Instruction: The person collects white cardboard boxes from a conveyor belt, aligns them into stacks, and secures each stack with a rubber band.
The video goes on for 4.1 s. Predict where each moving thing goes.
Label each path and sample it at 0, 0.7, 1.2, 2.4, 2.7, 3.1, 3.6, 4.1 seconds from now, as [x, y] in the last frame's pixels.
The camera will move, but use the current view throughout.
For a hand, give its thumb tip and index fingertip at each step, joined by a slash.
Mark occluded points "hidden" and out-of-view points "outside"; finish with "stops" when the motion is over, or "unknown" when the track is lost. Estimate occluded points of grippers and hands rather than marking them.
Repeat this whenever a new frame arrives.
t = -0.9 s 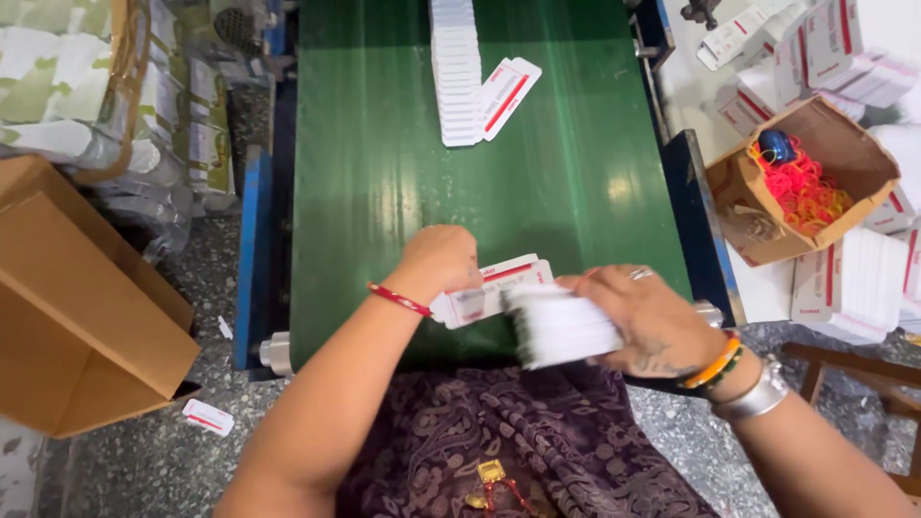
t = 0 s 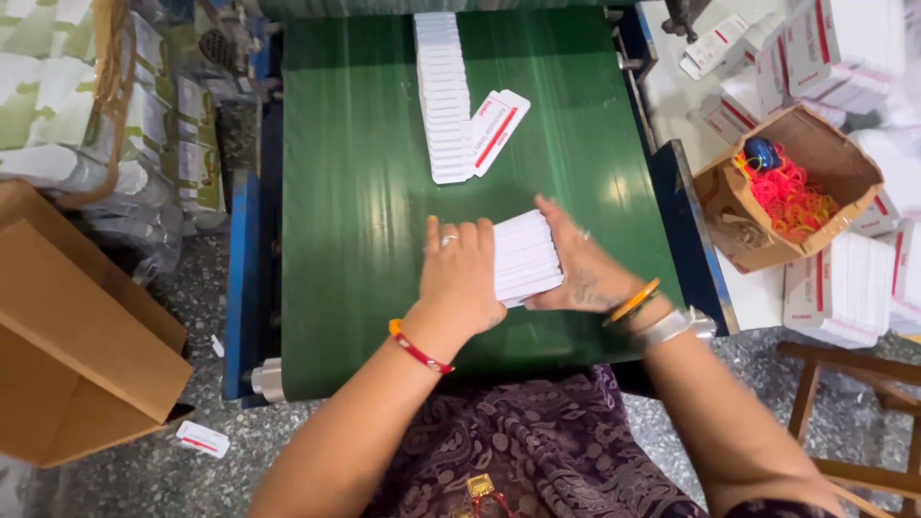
stack of flat white boxes: [521, 258] [499, 297] [528, 288] [576, 288] [560, 287] [557, 291] [812, 225] [890, 255]
left hand: [495, 300]/[482, 218] [483, 314]/[521, 292] [521, 343]/[487, 259] [539, 336]/[531, 234] [547, 324]/[509, 229] [540, 338]/[535, 234] [475, 292]/[451, 211] [308, 335]/[290, 301]
right hand: [529, 305]/[539, 193] [582, 247]/[513, 265] [676, 378]/[572, 300] [590, 334]/[639, 231] [577, 337]/[610, 229] [561, 338]/[587, 226] [769, 265]/[869, 238] [840, 275]/outside

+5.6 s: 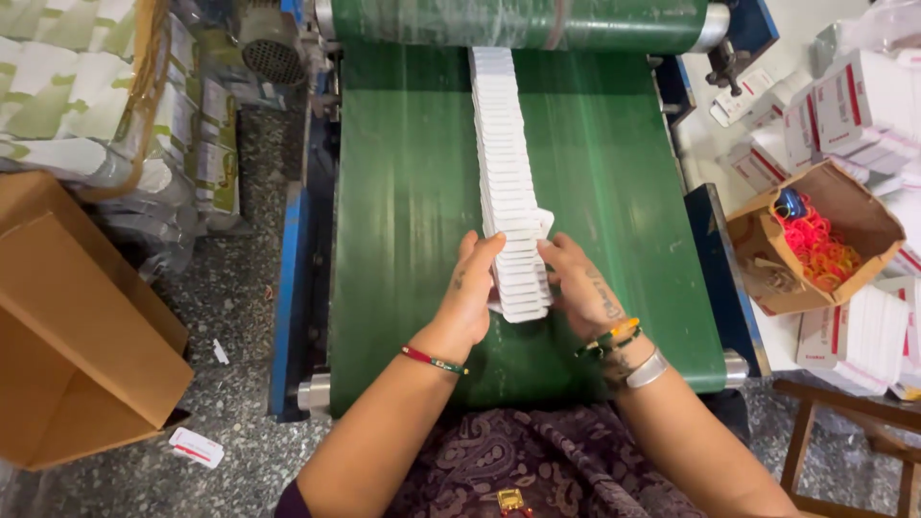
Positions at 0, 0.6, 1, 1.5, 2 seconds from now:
row of overlapping flat white boxes: [508, 187] [516, 166] [513, 159] [507, 200] [546, 315]
left hand: [495, 238]/[478, 235] [510, 166]/[504, 174] [485, 103]/[502, 112] [491, 152]/[488, 135] [546, 351]/[517, 275]
right hand: [542, 244]/[528, 241] [550, 158]/[507, 172] [527, 86]/[500, 105] [511, 161]/[513, 142] [537, 339]/[538, 311]

